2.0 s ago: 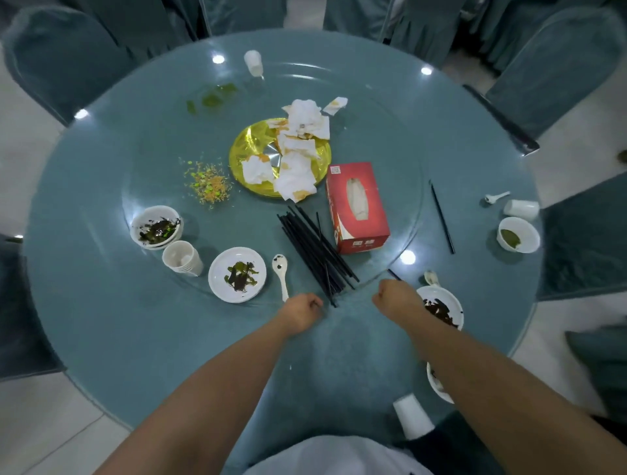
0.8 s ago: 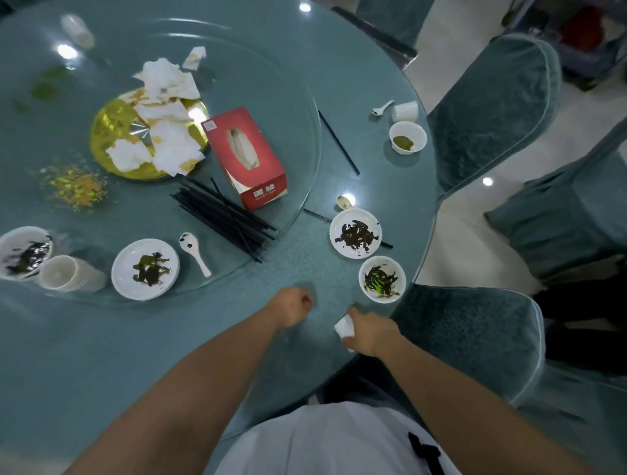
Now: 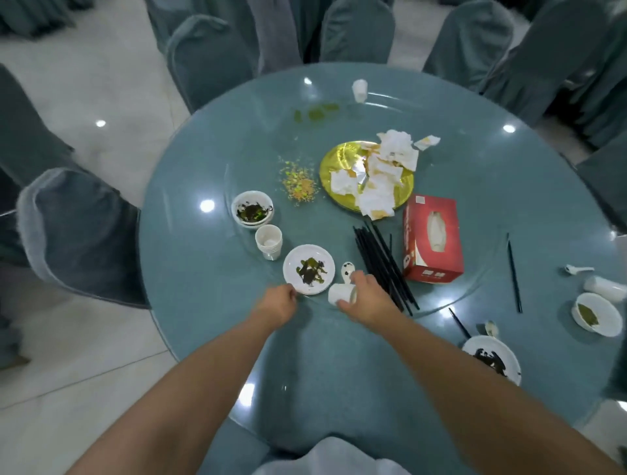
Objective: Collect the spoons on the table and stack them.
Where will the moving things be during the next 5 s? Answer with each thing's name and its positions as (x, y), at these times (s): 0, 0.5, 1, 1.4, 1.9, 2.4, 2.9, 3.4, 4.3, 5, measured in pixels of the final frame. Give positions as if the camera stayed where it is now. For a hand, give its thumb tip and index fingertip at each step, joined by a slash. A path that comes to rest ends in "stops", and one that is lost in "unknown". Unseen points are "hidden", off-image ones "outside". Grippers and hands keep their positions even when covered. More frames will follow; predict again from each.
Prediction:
white cup: (342, 295) (327, 265) (317, 249) (301, 251) (317, 266) (338, 268) (350, 275) (341, 271) stops
stack of white cups: (268, 242) (268, 242) (268, 242) (268, 242) (313, 272) (329, 276) (341, 281) (334, 277) stops
left hand: (290, 296)/(293, 297) (270, 296)/(278, 272) (283, 312)/(290, 282) (274, 307)/(281, 279) (294, 314)/(302, 286) (328, 300)/(319, 268) (345, 298)/(341, 272) (314, 310)/(314, 293) (366, 366)/(379, 358) (412, 431)/(416, 418)
right hand: (337, 303)/(351, 279) (318, 267)/(336, 257) (316, 255)/(331, 235) (296, 262)/(310, 238) (314, 280)/(321, 253) (332, 275)/(345, 263) (348, 291)/(349, 264) (331, 283)/(343, 258) (445, 387)/(450, 396) outside

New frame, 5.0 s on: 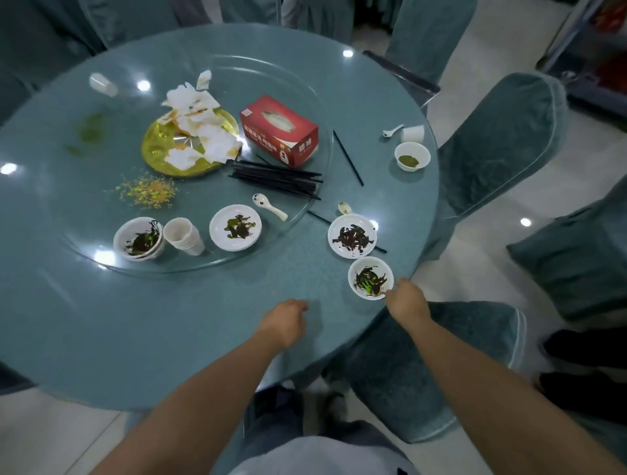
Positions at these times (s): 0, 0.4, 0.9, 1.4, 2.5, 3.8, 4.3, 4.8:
white bowl with leafy scraps: (370, 278) (368, 278) (295, 242) (180, 207) (138, 237) stops
small white plate with dark scraps: (352, 236) (352, 236) (352, 236) (352, 236) hidden (353, 236) (348, 232) (283, 220)
left hand: (299, 316)/(304, 307) (275, 335)/(280, 323) (217, 288)/(225, 276) (149, 274)/(158, 268) (145, 272)/(153, 273) (279, 273)/(282, 264) (252, 283)/(257, 270) (224, 271)/(229, 253)
right hand: (391, 290)/(392, 293) (382, 302)/(382, 308) (313, 252)/(309, 260) (199, 211)/(196, 219) (176, 187)/(180, 193) (363, 253)/(360, 265) (354, 249)/(353, 251) (299, 234)/(295, 238)

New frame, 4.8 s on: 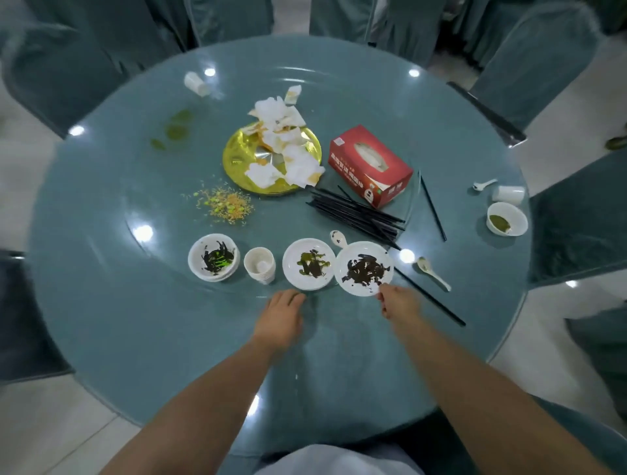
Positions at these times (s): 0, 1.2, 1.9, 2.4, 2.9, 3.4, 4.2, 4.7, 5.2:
small white plate with dark scraps: (363, 268) (309, 264) stops
black chopstick: (428, 296) (428, 296) (428, 296) (428, 296) (428, 296) (428, 296) (428, 296) (420, 294) (420, 309)
left hand: (297, 316)/(304, 294) (319, 406)/(324, 386) (585, 466)/outside outside/(622, 437) (573, 319)/(566, 308) (544, 284)/(529, 277) (468, 276)/(458, 279) (438, 292)/(431, 302) (440, 320)/(438, 323)
right hand: (382, 292)/(379, 296) (398, 377)/(402, 387) outside outside outside (588, 233)/(599, 236) (502, 210)/(512, 210) (441, 217)/(456, 222) (448, 220)/(455, 225)

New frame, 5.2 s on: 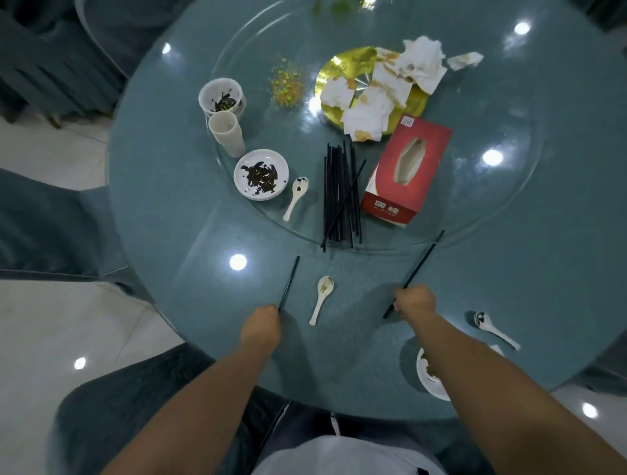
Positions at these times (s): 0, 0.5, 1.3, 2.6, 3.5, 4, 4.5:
black chopstick: (282, 304) (297, 275) (329, 232) (323, 218) (322, 219) hidden hidden
black chopstick: (413, 274) (438, 260) (339, 241) hidden hidden hidden hidden
white spoon with yellowish stain: (321, 297) (321, 297) (321, 297) (321, 297) (321, 297) (324, 294) (308, 231)
left hand: (271, 322)/(270, 322) (297, 290)/(289, 290) (334, 247)/(332, 244) (322, 204)/(317, 213) (326, 273)/(317, 274) (310, 313)/(311, 309) (302, 252)/(298, 257)
right hand: (398, 293)/(397, 304) (424, 283)/(420, 294) (341, 255)/(341, 261) (377, 243)/(378, 245) (386, 282)/(389, 294) (375, 277)/(376, 266) (385, 278)/(385, 268)

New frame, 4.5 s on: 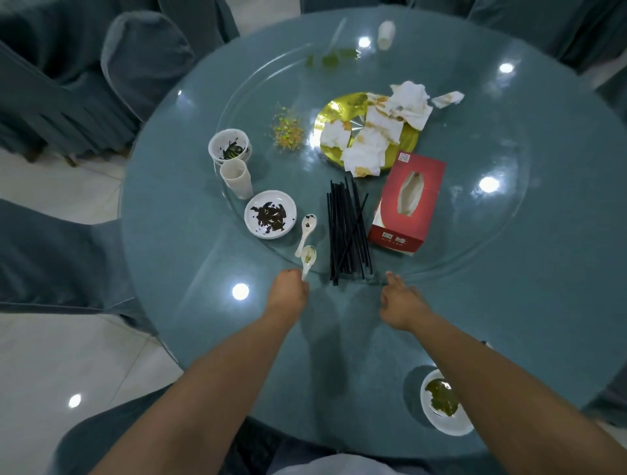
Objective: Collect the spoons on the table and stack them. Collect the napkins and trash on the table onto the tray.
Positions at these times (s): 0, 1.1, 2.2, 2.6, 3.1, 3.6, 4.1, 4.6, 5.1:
white spoon with yellowish stain: (308, 261) (316, 223) (341, 237) (341, 237) (341, 237) (341, 237) hidden hidden hidden
white spoon with dark specks: (490, 352) (490, 352) (491, 353) (490, 322) (387, 258) (355, 243) stops
left hand: (302, 281)/(298, 286) (322, 241)/(314, 233) (391, 306)/(406, 286) (405, 300)/(417, 284) (332, 286)/(339, 272) (317, 294)/(333, 268) (321, 299)/(336, 274) (329, 301)/(339, 286) (402, 347)/(411, 344)
right hand: (384, 306)/(384, 296) (395, 299)/(394, 303) (518, 375)/(510, 369) (510, 350)/(503, 353) (393, 282)/(390, 286) (359, 263)/(357, 266) (359, 257)/(360, 262) (385, 267)/(386, 274) (489, 366)/(486, 370)

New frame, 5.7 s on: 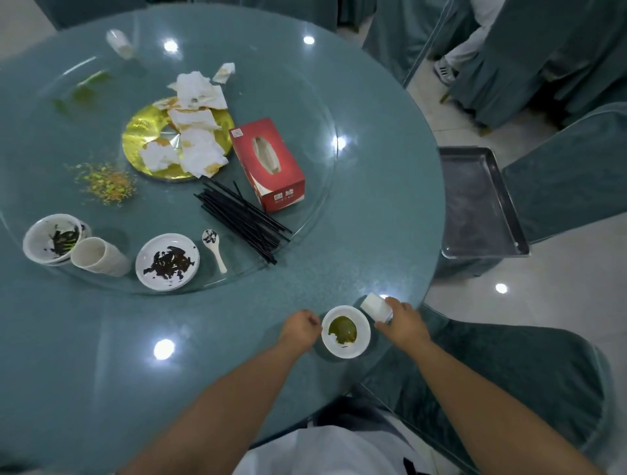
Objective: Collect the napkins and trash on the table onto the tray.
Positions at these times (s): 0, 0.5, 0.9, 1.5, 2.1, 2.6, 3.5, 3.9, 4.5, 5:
white bowl with green sauce: (346, 332) (330, 330) (241, 325) (192, 345) (197, 341) (185, 345) (113, 268) (152, 247) (172, 248) (170, 251)
white cup: (377, 308) (363, 303) (296, 289) (251, 302) (255, 302) (255, 302) (255, 302) (255, 302) (255, 302) (259, 307)
round glass turntable: (176, 152) (176, 152) (176, 152) (176, 152) (176, 152) (176, 152) (168, 151) (168, 148) (163, 149) (163, 152)
left hand: (319, 327)/(318, 327) (304, 329)/(305, 328) (216, 338)/(214, 339) (175, 348)/(156, 337) (215, 362)/(196, 313) (207, 360)/(185, 318) (148, 282)/(103, 244) (181, 261)/(143, 219) (196, 261)/(175, 233) (217, 304)/(219, 295)
right hand: (376, 323)/(386, 301) (367, 315)/(369, 292) (292, 297)/(291, 271) (239, 313)/(234, 288) (225, 288)/(238, 270) (242, 277)/(252, 264) (207, 292)/(210, 275) (231, 283)/(232, 268) (249, 271)/(250, 268) (264, 289)/(268, 293)

